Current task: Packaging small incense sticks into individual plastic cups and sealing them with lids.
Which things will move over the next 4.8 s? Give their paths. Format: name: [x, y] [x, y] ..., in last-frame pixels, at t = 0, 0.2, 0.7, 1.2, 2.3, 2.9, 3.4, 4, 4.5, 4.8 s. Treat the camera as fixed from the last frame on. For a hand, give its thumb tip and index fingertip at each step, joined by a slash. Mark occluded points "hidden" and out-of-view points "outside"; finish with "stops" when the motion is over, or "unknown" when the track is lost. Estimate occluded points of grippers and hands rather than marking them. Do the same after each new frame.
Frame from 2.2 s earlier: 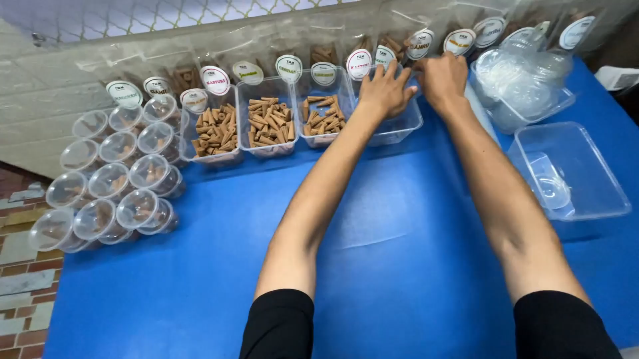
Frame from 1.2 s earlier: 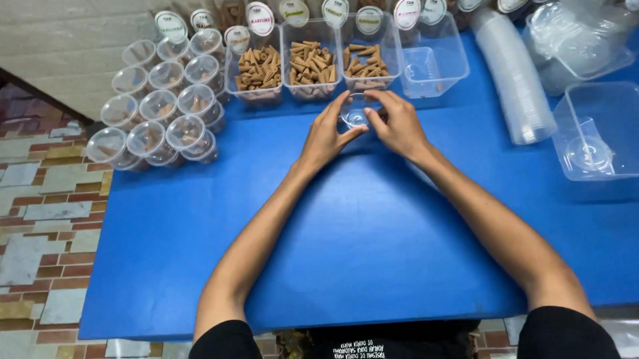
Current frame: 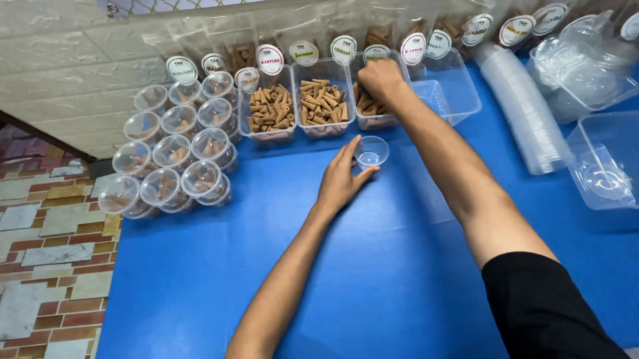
brown incense cone: hidden hidden [372, 101] hidden [352, 151] stops
right hand: [370, 79]/[371, 81] [372, 80]/[372, 83] [374, 97]/[373, 98] [363, 154]/[365, 149] [360, 83]/[360, 78] [359, 73]/[360, 75] [372, 142]/[360, 127] [365, 151]/[359, 135] [374, 95]/[371, 92] [367, 86]/[366, 87]

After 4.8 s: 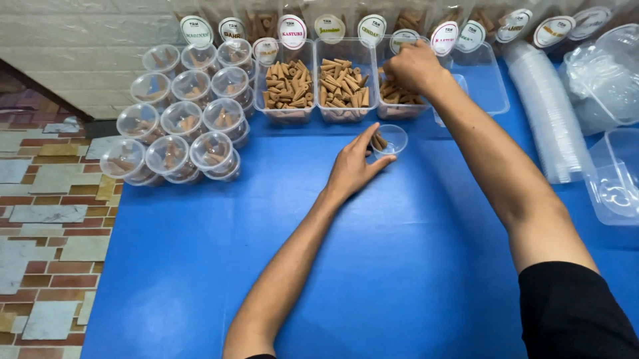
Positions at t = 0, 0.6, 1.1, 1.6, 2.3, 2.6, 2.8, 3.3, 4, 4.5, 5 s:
right hand: [396, 76]/[394, 77] [411, 67]/[403, 62] [402, 136]/[398, 132] [394, 146]/[399, 142] [405, 72]/[409, 60] [402, 65]/[403, 72] [402, 67]/[405, 75] [422, 58]/[420, 54] [406, 140]/[403, 144] [403, 146]/[398, 148] [397, 152]/[400, 143]

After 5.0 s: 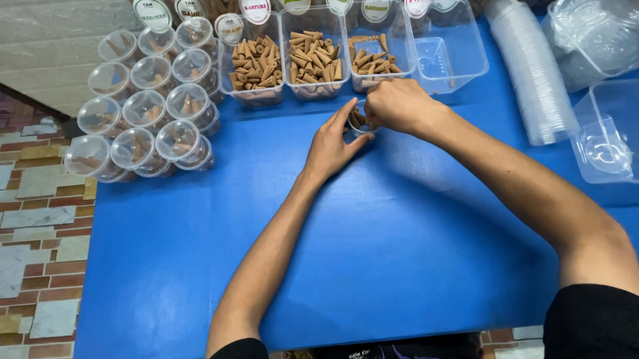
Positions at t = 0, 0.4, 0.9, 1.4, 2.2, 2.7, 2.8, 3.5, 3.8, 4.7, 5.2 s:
small clear plastic cup: [362, 119] [366, 118] [467, 141] [580, 171] [587, 168] [591, 170] [589, 171] [370, 126] [355, 123] stops
round clear plastic lid: [607, 156] [607, 156] [607, 156] [607, 156] [608, 149] [635, 137] outside [383, 119] [370, 117] [359, 158] [360, 156]
left hand: [370, 137]/[356, 98] [370, 136]/[355, 98] [460, 163]/[456, 119] [564, 193]/[578, 147] [573, 191]/[580, 147] [578, 192]/[583, 147] [576, 192]/[582, 147] [376, 146]/[360, 106] [363, 142]/[344, 104] [359, 143]/[360, 150] [354, 135]/[359, 147]
right hand: [373, 126]/[376, 117] [398, 126]/[380, 87] [464, 165]/[481, 123] [573, 197]/[605, 160] [610, 167]/[601, 132] outside outside [398, 104]/[387, 103] [381, 104]/[372, 103] [360, 140]/[358, 140] [366, 132]/[360, 144]

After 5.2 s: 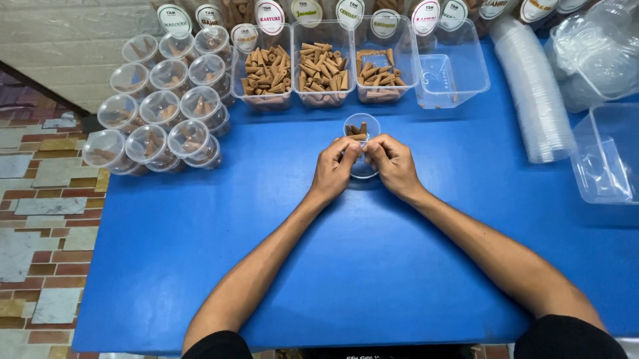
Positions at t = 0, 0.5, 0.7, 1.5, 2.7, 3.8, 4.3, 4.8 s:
round clear plastic lid: [363, 163] [363, 160] [369, 163] [370, 158] [365, 168] [364, 167] [386, 134] [387, 117]
left hand: [358, 142]/[362, 153] [357, 142]/[358, 144] [365, 148]/[365, 156] [366, 161]/[363, 152] [359, 147]/[357, 164] [359, 147]/[354, 165] [353, 138]/[346, 143] [360, 148]/[350, 140]
right hand: [370, 140]/[364, 151] [370, 140]/[361, 142] [372, 142]/[364, 149] [377, 138]/[369, 141] [367, 144]/[363, 156] [369, 142]/[367, 161] [405, 122]/[396, 130] [387, 122]/[389, 116]

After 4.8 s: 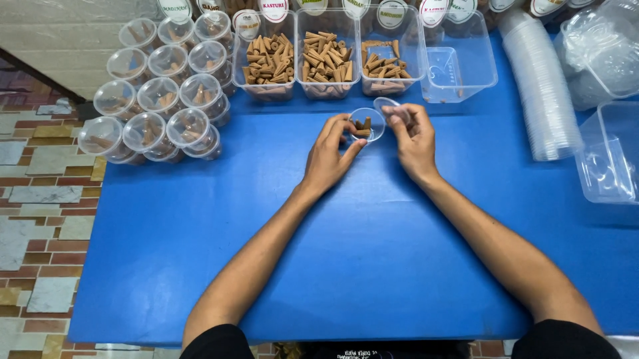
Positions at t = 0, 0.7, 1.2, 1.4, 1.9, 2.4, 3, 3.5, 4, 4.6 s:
small clear plastic cup: [365, 126] [365, 128] [364, 129] [365, 125] [364, 131] [365, 130] [371, 137] [363, 134] [364, 143] [360, 135]
round clear plastic lid: [392, 111] [366, 124] [364, 125] [365, 121] [364, 128] [365, 127] [371, 135] [363, 132] [364, 141] [360, 133]
left hand: [363, 141]/[353, 133] [364, 144]/[350, 118] [362, 146]/[349, 121] [362, 142]/[350, 118] [361, 140]/[346, 119] [359, 137]/[348, 118] [364, 139]/[361, 117] [359, 131]/[360, 107] [359, 136]/[366, 114] [352, 124]/[358, 109]
right hand: [392, 116]/[395, 109] [370, 137]/[367, 123] [370, 141]/[363, 124] [371, 137]/[372, 112] [369, 150]/[372, 106] [378, 133]/[373, 110] [385, 117]/[385, 123] [377, 138]/[370, 111] [375, 128]/[367, 121] [370, 139]/[365, 113]

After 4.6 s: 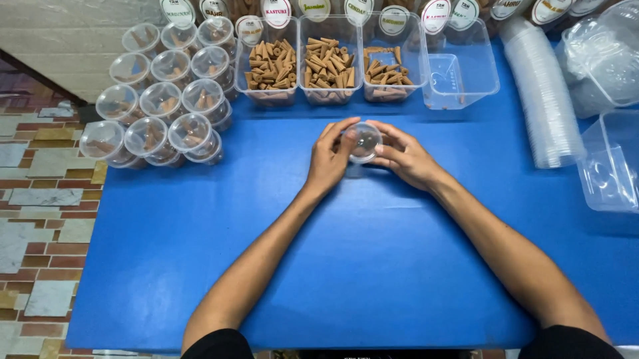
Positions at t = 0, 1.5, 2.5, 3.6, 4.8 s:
small clear plastic cup: [361, 144] [147, 22] [138, 29] stops
round clear plastic lid: [361, 142] [139, 14] [131, 22] stops
left hand: [354, 132]/[360, 118] [161, 36]/[140, 2] [214, 55]/[206, 30] [546, 179]/[565, 151] [542, 185]/[569, 158]
right hand: [372, 148]/[367, 121] [145, 42]/[155, 21] [222, 64]/[204, 42] [584, 171]/[584, 161] [588, 161]/[587, 160]

